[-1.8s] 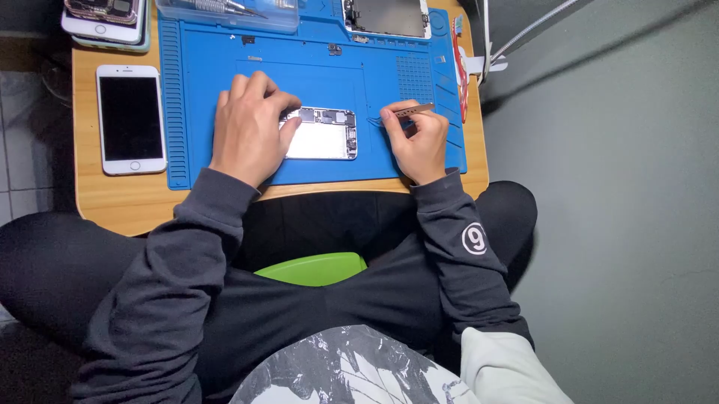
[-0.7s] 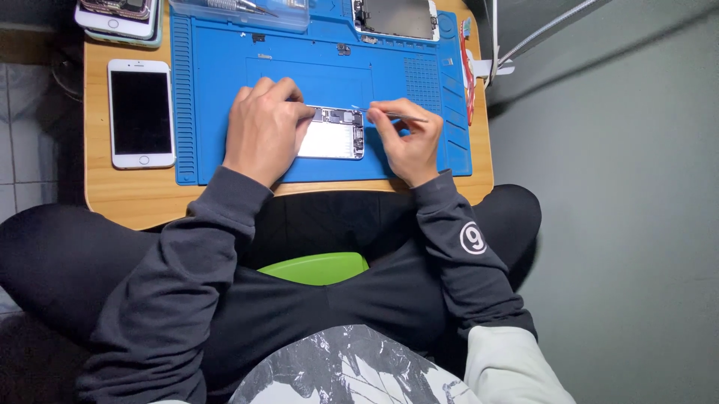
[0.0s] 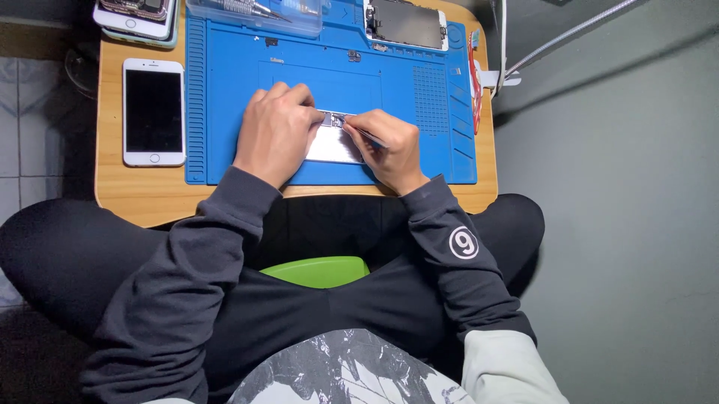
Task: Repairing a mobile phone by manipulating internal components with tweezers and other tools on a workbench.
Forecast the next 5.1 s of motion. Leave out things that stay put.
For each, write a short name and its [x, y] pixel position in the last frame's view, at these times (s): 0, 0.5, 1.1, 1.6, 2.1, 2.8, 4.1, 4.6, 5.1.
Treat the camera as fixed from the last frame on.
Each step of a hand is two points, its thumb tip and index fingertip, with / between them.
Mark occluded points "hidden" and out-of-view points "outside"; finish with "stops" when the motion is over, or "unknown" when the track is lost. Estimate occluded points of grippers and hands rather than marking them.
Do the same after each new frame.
metal curved tweezers: [364, 132] [365, 135] [367, 134] [366, 134] [450, 97] [445, 87] [439, 94] stops
blue precision screwdriver: hidden hidden hidden hidden hidden hidden outside [364, 86] [352, 91]
right hand: [349, 123]/[341, 125] [347, 125]/[342, 127] [349, 124]/[343, 127] [348, 123]/[344, 126] [443, 83]/[431, 78] [444, 82]/[445, 71] outside [362, 86]/[364, 75] [350, 96]/[356, 74]

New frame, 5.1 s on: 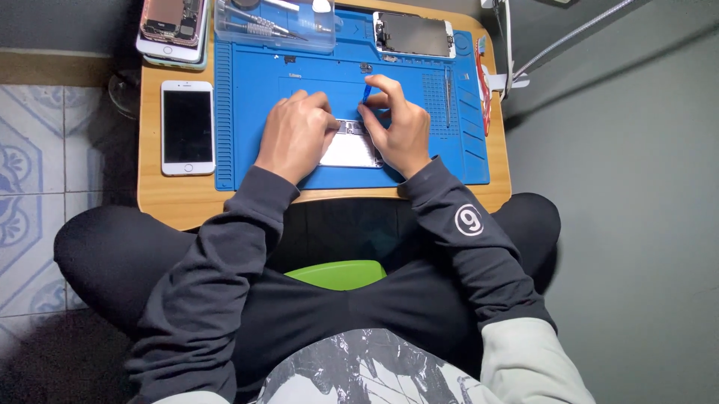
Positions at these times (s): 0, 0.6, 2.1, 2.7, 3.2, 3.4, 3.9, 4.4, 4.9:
right hand: [364, 103]/[369, 81] [353, 113]/[370, 89] [351, 110]/[372, 80] [349, 113]/[368, 82] [363, 102]/[386, 76] [359, 105]/[378, 80] [353, 110]/[369, 88] [358, 105]/[361, 90] [355, 97]/[356, 93]

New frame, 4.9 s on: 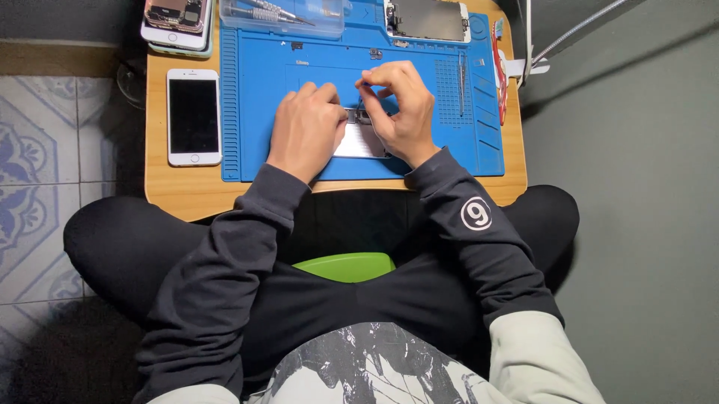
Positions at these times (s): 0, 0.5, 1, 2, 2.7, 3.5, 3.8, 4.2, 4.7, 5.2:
left hand: [340, 114]/[339, 124] [342, 113]/[336, 118] [349, 117]/[345, 114] [351, 116]/[347, 116] [351, 117]/[347, 115] [350, 116]/[348, 113] [352, 117]/[350, 106] [353, 117]/[345, 111] stops

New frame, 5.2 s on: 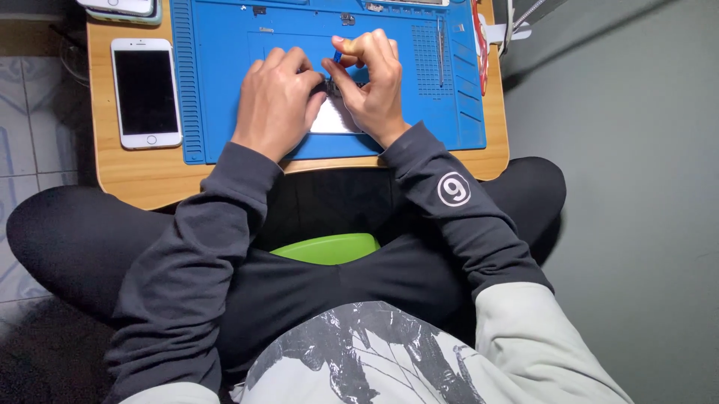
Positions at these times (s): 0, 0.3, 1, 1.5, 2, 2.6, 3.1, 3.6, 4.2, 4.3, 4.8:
metal curved tweezers: [440, 56] [440, 56] [440, 56] [440, 56] [440, 56] [440, 56] [440, 56] hidden hidden hidden [404, 54]
blue precision screwdriver: [336, 61] [333, 55] [336, 58] [336, 60] [357, 39] outside outside outside stops
left hand: [321, 92]/[313, 85] [321, 89]/[313, 87] [319, 90]/[314, 83] [320, 91]/[315, 85] [320, 92]/[315, 78] [303, 92]/[310, 101] [304, 100]/[314, 107] [342, 127]/[325, 112] [363, 136]/[333, 93] stops
right hand: [326, 60]/[336, 50] [329, 56]/[334, 41] [328, 60]/[337, 52] [332, 62]/[335, 50] [357, 37]/[373, 20] outside outside [429, 14]/[434, 15] [436, 33]/[438, 24] [439, 34]/[438, 24] [411, 43]/[412, 21]

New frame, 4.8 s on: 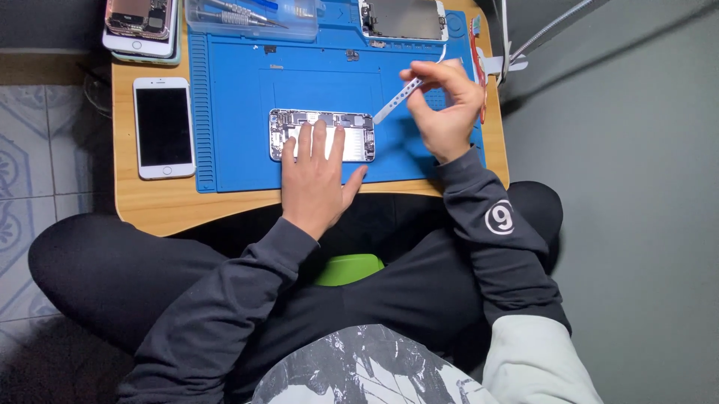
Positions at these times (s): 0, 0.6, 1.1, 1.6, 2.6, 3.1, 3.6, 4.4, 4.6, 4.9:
metal curved tweezers: [404, 93] [374, 136] [370, 137] [371, 124] [368, 109] stops
left hand: [364, 166]/[339, 127] [365, 171]/[339, 134] [363, 170]/[337, 141] [368, 173]/[338, 132] stops
right hand: [411, 83]/[411, 65] [353, 125]/[348, 129] [346, 129]/[347, 128] [357, 119]/[348, 124] [352, 109]/[347, 118] [351, 110]/[347, 120] stops

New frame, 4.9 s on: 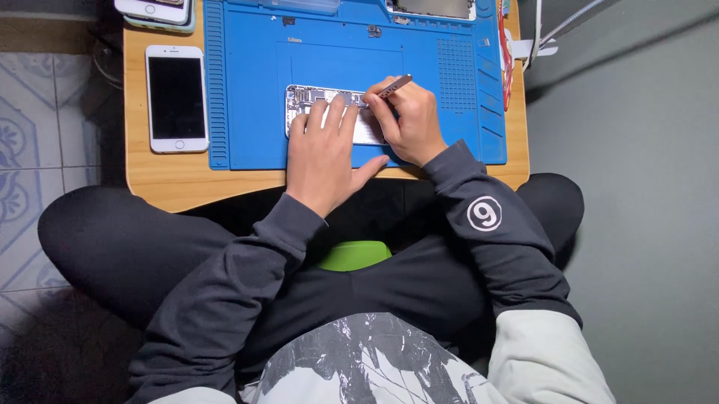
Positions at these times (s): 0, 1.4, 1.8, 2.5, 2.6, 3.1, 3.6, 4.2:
metal curved tweezers: [385, 91] [416, 100] [396, 100] [394, 98] [394, 99] stops
left hand: [387, 160]/[354, 111] [348, 150]/[344, 104] [348, 151]/[347, 102] [349, 137]/[347, 101] [350, 103]/[346, 94] [357, 94]/[352, 88] stops
right hand: [370, 92]/[368, 104] [390, 100]/[392, 101] [378, 100]/[377, 104] [374, 99]/[375, 102] stops

